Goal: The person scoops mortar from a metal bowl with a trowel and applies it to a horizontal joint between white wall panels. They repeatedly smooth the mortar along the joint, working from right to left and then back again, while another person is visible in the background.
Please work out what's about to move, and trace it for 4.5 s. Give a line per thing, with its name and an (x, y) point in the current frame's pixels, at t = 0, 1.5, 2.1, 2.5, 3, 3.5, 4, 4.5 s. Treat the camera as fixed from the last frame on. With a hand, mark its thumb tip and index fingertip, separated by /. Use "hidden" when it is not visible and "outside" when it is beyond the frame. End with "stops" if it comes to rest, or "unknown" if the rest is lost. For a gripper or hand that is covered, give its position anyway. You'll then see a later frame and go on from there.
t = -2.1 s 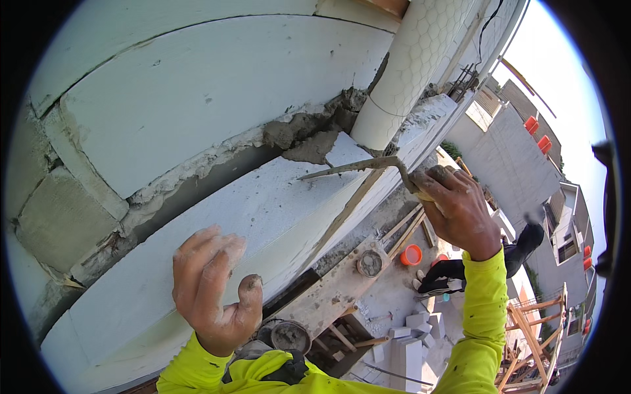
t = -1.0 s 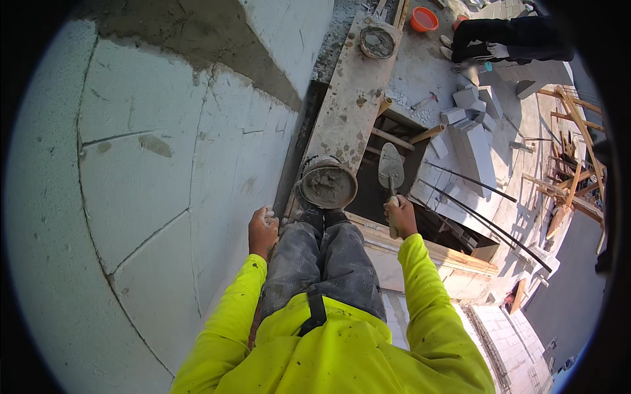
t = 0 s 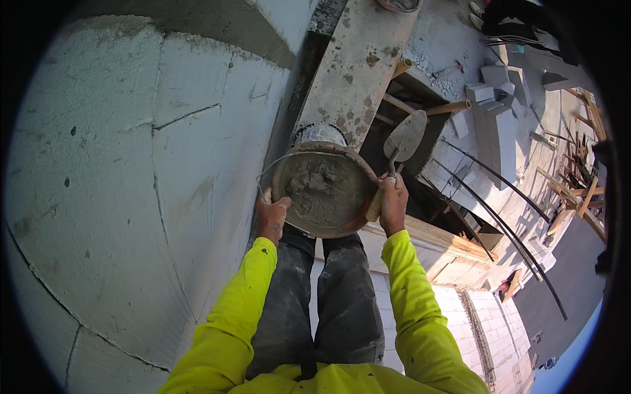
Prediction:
metal trowel with wooden handle: (398, 150) (294, 355) outside hidden hidden hidden (290, 342) outside
round mortar bowl with wire handle: (324, 190) (270, 339) (263, 313) (266, 319) (260, 291) (257, 321) (258, 335) (246, 355)
left hand: (285, 199)/(279, 185) (237, 358)/(228, 332) (237, 338)/(228, 314) (241, 343)/(236, 322) (240, 328)/(239, 307) (233, 346)/(231, 326) (233, 351)/(232, 333) (217, 367)/(235, 348)
right hand: (383, 179)/(383, 178) (324, 379)/(325, 363) unknown

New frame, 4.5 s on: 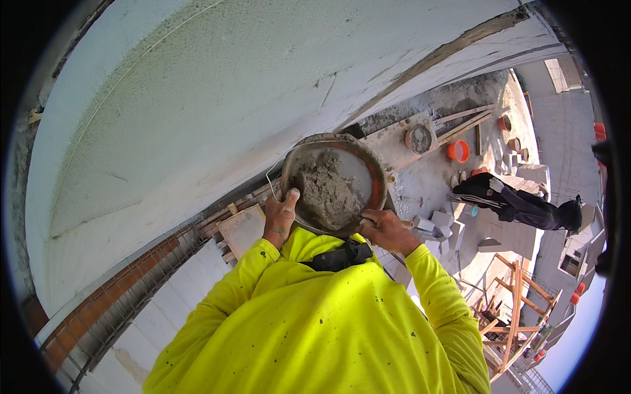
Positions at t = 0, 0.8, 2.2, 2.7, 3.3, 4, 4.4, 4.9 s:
metal trowel with wooden handle: (349, 210) hidden hidden hidden hidden hidden (406, 143) (331, 189)
left hand: (296, 190)/(298, 196) (301, 197)/(298, 194) (302, 192)/(298, 181) (302, 190)/(296, 185) (305, 193)/(300, 185) (295, 198)/(295, 192) (299, 195)/(297, 190) (302, 195)/(300, 187)

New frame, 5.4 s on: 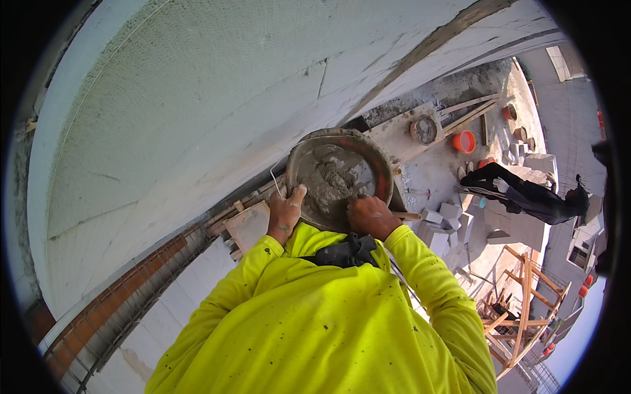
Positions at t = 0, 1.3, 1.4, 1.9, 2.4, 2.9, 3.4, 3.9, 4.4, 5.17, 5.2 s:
metal trowel with wooden handle: (345, 195) hidden hidden (380, 152) (344, 205) (381, 188) hidden hidden hidden hidden hidden
round mortar bowl with wire handle: (339, 182) (334, 176) (332, 175) (335, 176) (340, 181) (339, 177) (337, 173) stops

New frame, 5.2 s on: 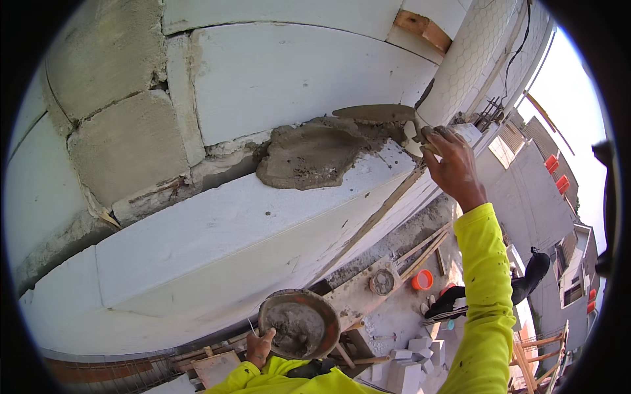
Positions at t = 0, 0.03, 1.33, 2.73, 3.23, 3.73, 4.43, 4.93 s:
metal trowel with wooden handle: (394, 116) (393, 126) (395, 126) (331, 148) (340, 115) (360, 150) (359, 142) (290, 133)
right hand: (427, 151)/(423, 136) (426, 152)/(422, 138) (419, 160)/(417, 143) (383, 197)/(379, 172) (379, 161)/(376, 139) (391, 200)/(390, 177) (405, 185)/(401, 163) (351, 147)/(339, 129)

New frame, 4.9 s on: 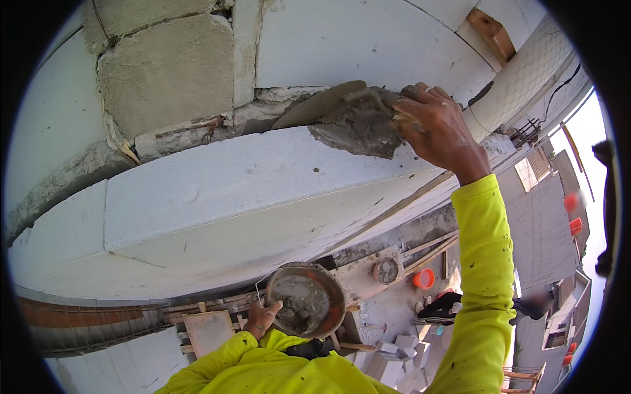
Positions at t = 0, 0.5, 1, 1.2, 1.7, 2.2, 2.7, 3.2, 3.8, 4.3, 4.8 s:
metal trowel with wooden handle: (345, 97) (414, 175) (308, 297) (314, 311) (318, 324) (325, 307) (324, 298) (310, 324) (379, 81) (358, 268) (321, 310)
right hand: (405, 125)/(396, 104) (434, 223)/(439, 202) (317, 317)/(317, 314) (329, 324)/(329, 316) (333, 335)/(336, 331) (339, 326)/(343, 313) (333, 328)/(337, 316) (321, 339)/(323, 335) (433, 149)/(440, 123) (386, 296)/(385, 280) (329, 328)/(332, 327)

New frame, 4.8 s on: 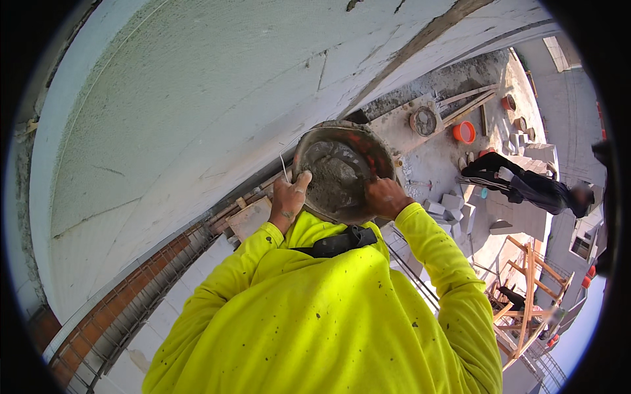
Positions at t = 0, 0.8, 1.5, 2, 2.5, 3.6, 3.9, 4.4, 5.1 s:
metal trowel with wooden handle: (357, 175) (373, 182) hidden hidden hidden hidden hidden hidden hidden
round mortar bowl with wire handle: (343, 173) (338, 164) (335, 165) (336, 163) (327, 160) (330, 164) (332, 157) (342, 161) (329, 160)
left hand: (307, 174)/(307, 175) (295, 164)/(298, 181) (299, 167)/(301, 186) (302, 166)/(300, 185) (294, 166)/(292, 189) (295, 168)/(296, 180) (297, 165)/(298, 174) (310, 164)/(308, 173) (294, 167)/(295, 170)
right hand: (370, 198)/(373, 196) (400, 216)/(395, 204) unknown

